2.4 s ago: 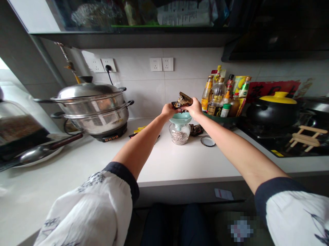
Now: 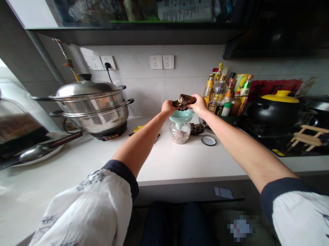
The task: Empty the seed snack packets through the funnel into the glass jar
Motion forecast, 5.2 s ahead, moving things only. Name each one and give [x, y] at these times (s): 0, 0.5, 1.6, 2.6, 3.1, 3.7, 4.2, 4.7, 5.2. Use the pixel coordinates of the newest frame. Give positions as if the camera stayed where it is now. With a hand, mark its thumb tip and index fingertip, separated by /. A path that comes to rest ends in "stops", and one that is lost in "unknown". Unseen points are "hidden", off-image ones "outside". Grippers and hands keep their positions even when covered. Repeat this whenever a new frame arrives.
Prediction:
left hand: [180, 109]/[176, 109] [179, 109]/[175, 109] [178, 110]/[174, 110] [173, 107]/[172, 108] [178, 119]/[174, 114] [181, 120]/[174, 120] stops

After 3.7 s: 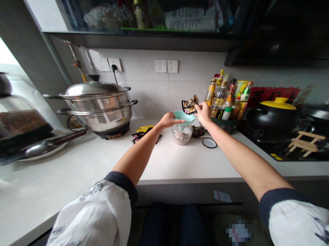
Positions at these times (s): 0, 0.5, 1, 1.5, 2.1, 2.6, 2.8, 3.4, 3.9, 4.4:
right hand: [195, 105]/[197, 106] [194, 105]/[196, 106] [194, 106]/[196, 107] [194, 107]/[196, 108] [193, 106]/[196, 108] [189, 107]/[193, 108] [187, 107]/[192, 109] [192, 108]/[195, 114] [192, 109]/[196, 116] [193, 111]/[196, 116]

